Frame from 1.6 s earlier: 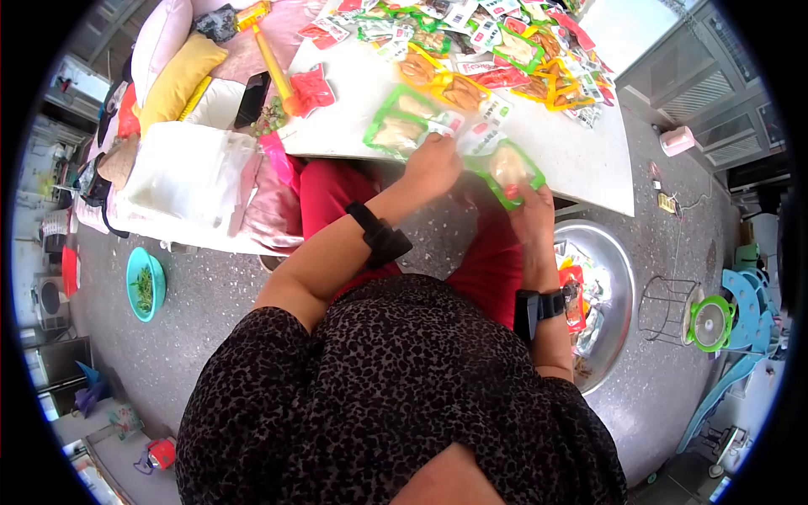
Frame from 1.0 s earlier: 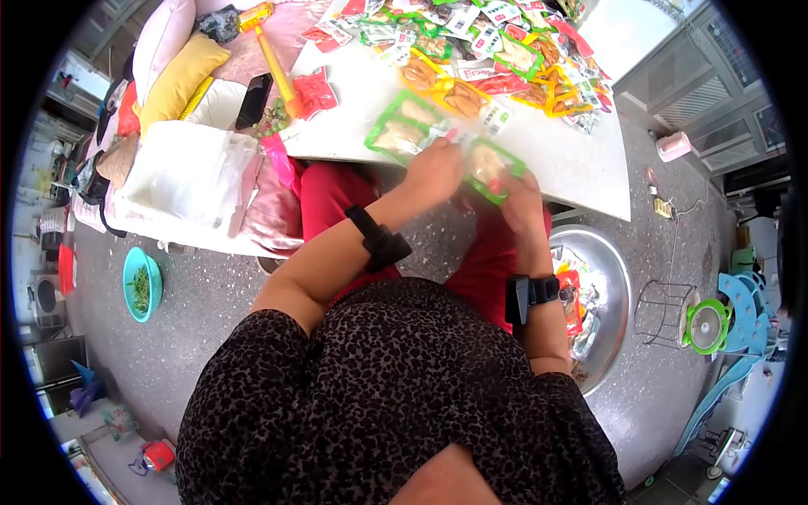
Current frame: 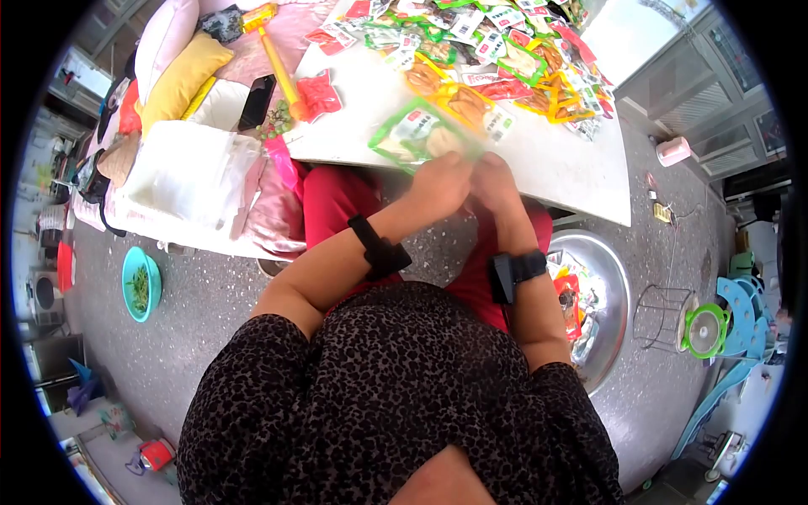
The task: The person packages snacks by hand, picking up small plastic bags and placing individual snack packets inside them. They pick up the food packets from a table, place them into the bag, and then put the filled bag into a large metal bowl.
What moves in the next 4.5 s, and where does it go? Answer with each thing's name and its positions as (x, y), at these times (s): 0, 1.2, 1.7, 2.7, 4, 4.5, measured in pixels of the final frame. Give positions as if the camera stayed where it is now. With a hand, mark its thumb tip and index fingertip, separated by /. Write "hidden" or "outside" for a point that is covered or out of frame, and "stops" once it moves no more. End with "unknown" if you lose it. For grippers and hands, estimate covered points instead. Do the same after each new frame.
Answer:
clear plastic bag with green snack packets: (423, 138) (495, 192) (605, 296) hidden hidden hidden
green snack packet: (432, 135) (496, 189) (603, 292) hidden hidden hidden
left hand: (466, 180)/(462, 177) (481, 221)/(484, 202) (406, 206)/(401, 197) (391, 205)/(391, 200) (207, 183)/(198, 178) (192, 188)/(192, 191)
right hand: (468, 165)/(467, 164) (507, 168)/(498, 168) (620, 292)/(613, 293) (611, 277)/(610, 276) (537, 228)/(545, 219) (537, 228)/(545, 219)

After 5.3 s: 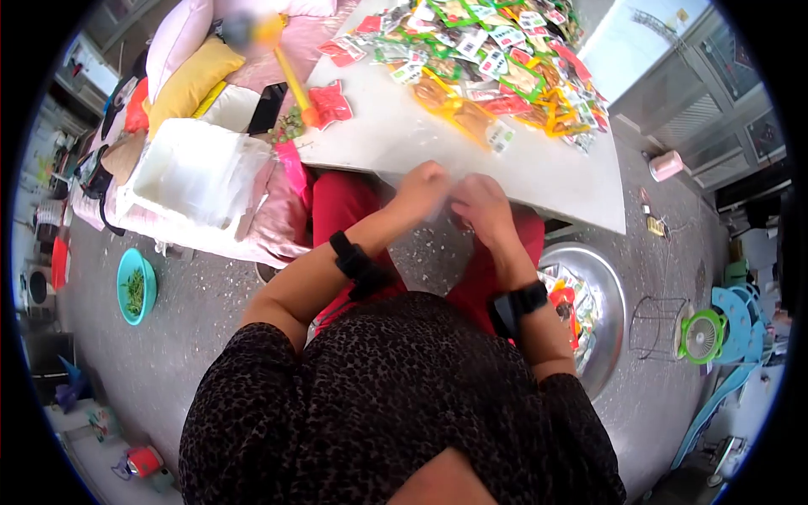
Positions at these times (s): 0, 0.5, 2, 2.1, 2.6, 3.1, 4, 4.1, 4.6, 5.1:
clear plastic bag: (417, 170) (423, 158) (392, 127) (392, 127) (392, 128) (405, 126) (421, 131) (424, 129) (427, 141) (426, 138)
yellow snack packet: (480, 125) (480, 125) (476, 123) (476, 123) (496, 141) (482, 172) (452, 148) (443, 139) (429, 136) (422, 133)
left hand: (447, 180)/(446, 182) (458, 181)/(457, 186) (430, 158)/(427, 157) (430, 159)/(427, 157) (439, 159)/(435, 157) (452, 160)/(448, 157) (457, 164)/(460, 156) (462, 163)/(463, 158) (430, 112)/(425, 108) (407, 79)/(408, 78)
right hand: (470, 179)/(465, 179) (467, 173)/(462, 174) (486, 138)/(504, 123) (488, 140)/(503, 127) (522, 149)/(519, 145) (505, 172)/(503, 168) (484, 169)/(484, 162) (477, 158)/(477, 154) (487, 157)/(489, 149) (482, 158)/(483, 148)

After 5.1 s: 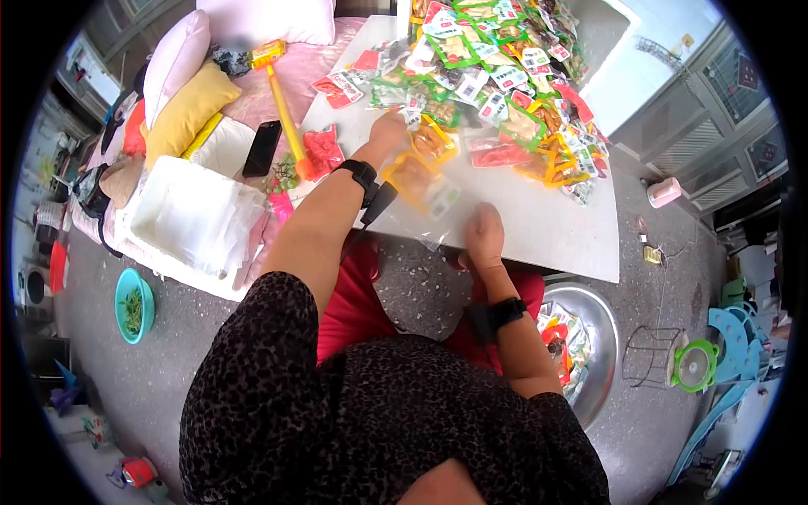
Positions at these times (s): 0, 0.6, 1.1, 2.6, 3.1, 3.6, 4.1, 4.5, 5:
yellow snack packet: (428, 140) (446, 162) (473, 253) (487, 235) (447, 222) (412, 209) (403, 202) stops
yellow snack packet: hidden (537, 170) (537, 170) (537, 170) (537, 170) (537, 170) (537, 170) (541, 167) (552, 203)
left hand: (404, 127)/(405, 125) (447, 135)/(455, 132) (463, 220)/(463, 210) (456, 232)/(451, 232) (461, 244)/(458, 238) (458, 245)/(457, 240) (455, 251)/(452, 220) stops
right hand: (477, 218)/(479, 207) (501, 196)/(515, 182) (504, 253)/(496, 241) (509, 248)/(505, 236) (482, 233)/(480, 232) (457, 232)/(450, 227) (547, 191)/(543, 189) (546, 168)/(546, 169) (573, 212)/(571, 207)

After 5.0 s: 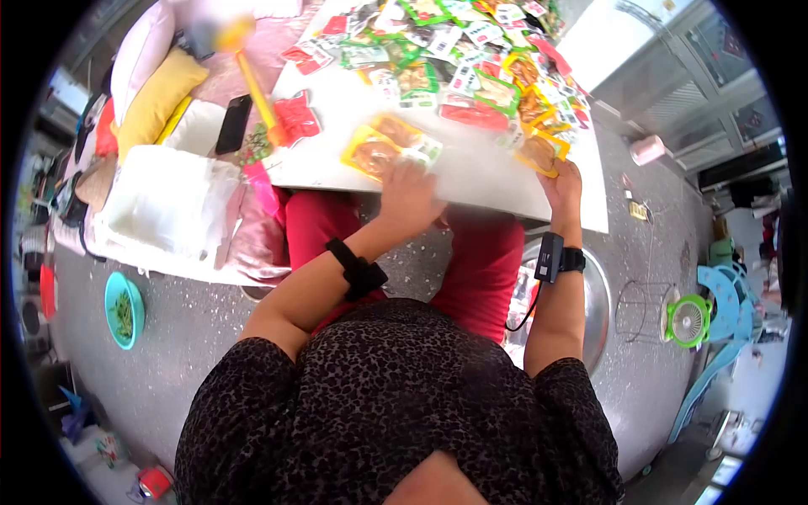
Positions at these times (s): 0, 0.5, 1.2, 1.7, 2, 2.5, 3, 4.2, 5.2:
clear plastic bag: (391, 149) (387, 155) (387, 155) (392, 155) (392, 153) (394, 153) (397, 156) (396, 154) (593, 294)
yellow snack packet: (535, 150) (483, 184) (468, 226) (496, 197) (481, 197) (473, 198) (423, 156) (398, 150) (583, 289)
left hand: (440, 203)/(432, 176) (447, 199)/(453, 187) (447, 204)/(456, 195) (436, 197)/(427, 188) (429, 184)/(424, 184) (433, 184)/(427, 185) (443, 185)/(445, 175) (421, 200)/(429, 187) (420, 232)/(426, 230)
right hand: (557, 160)/(554, 155) (520, 188)/(514, 179) (505, 227)/(483, 208) (516, 210)/(514, 197) (503, 208)/(498, 196) (495, 202)/(489, 191) (454, 166)/(447, 163) (470, 181)/(470, 175) (600, 301)/(602, 299)

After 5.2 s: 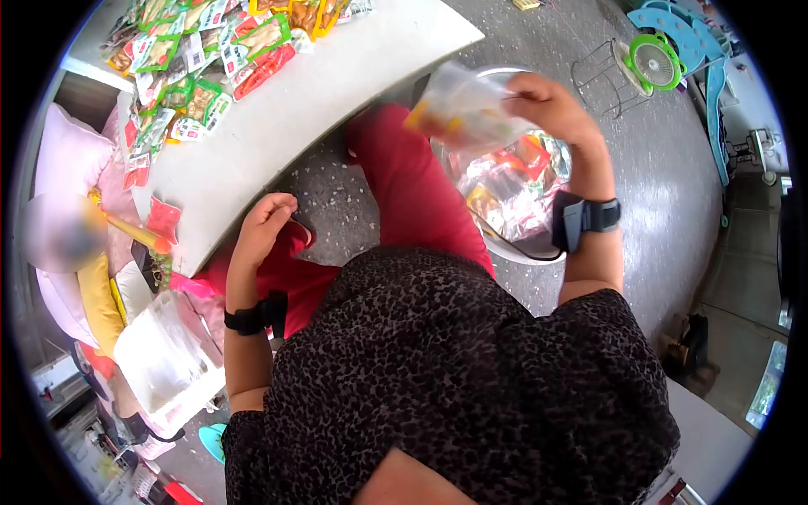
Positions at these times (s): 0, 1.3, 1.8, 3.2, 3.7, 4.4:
clear plastic bag: hidden hidden hidden (162, 234) (217, 172) (220, 148)
left hand: (285, 209)/(292, 201) (281, 234)/(283, 230) (180, 312)/(173, 309) (197, 230)/(203, 234) (252, 171)/(259, 174) (240, 171)/(232, 164)
right hand: (507, 106)/(508, 102) (517, 155)/(517, 152) (376, 147)/(373, 131) (284, 163)/(281, 157) (256, 155)/(254, 159) (238, 155)/(236, 151)

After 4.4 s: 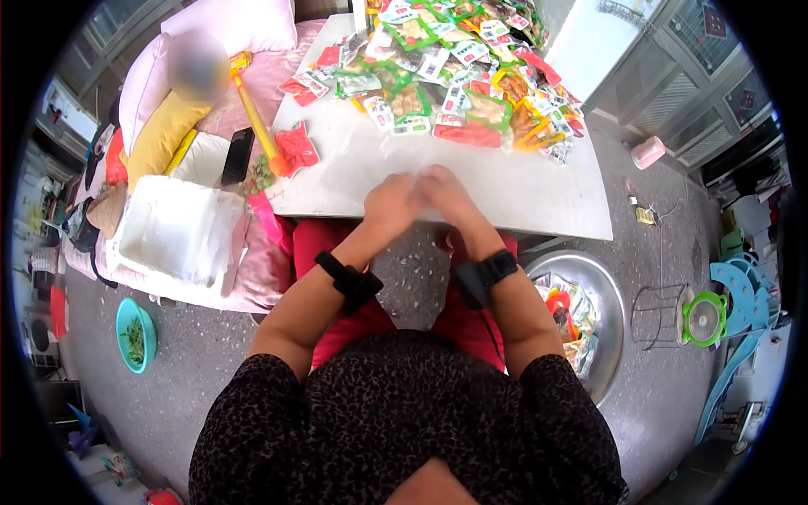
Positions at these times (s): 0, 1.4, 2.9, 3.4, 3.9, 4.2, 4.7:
clear plastic bag: (412, 162) (387, 160) (386, 163) (380, 163) (383, 171) (401, 179) (398, 179)
green snack packet: (486, 111) (502, 174) (460, 199) (468, 197) (466, 204) (449, 193) (420, 184)
left hand: (411, 194)/(409, 182) (420, 185)/(416, 184) (424, 187)/(419, 186) (421, 188)/(418, 186) (423, 196)/(422, 192) (441, 207)/(443, 203) (433, 206)/(438, 199)
right hand: (419, 181)/(417, 175) (527, 172)/(528, 177) (466, 232)/(472, 206) (488, 200)/(489, 197) (481, 193)/(480, 194) (462, 183)/(460, 181) (450, 186)/(449, 180)

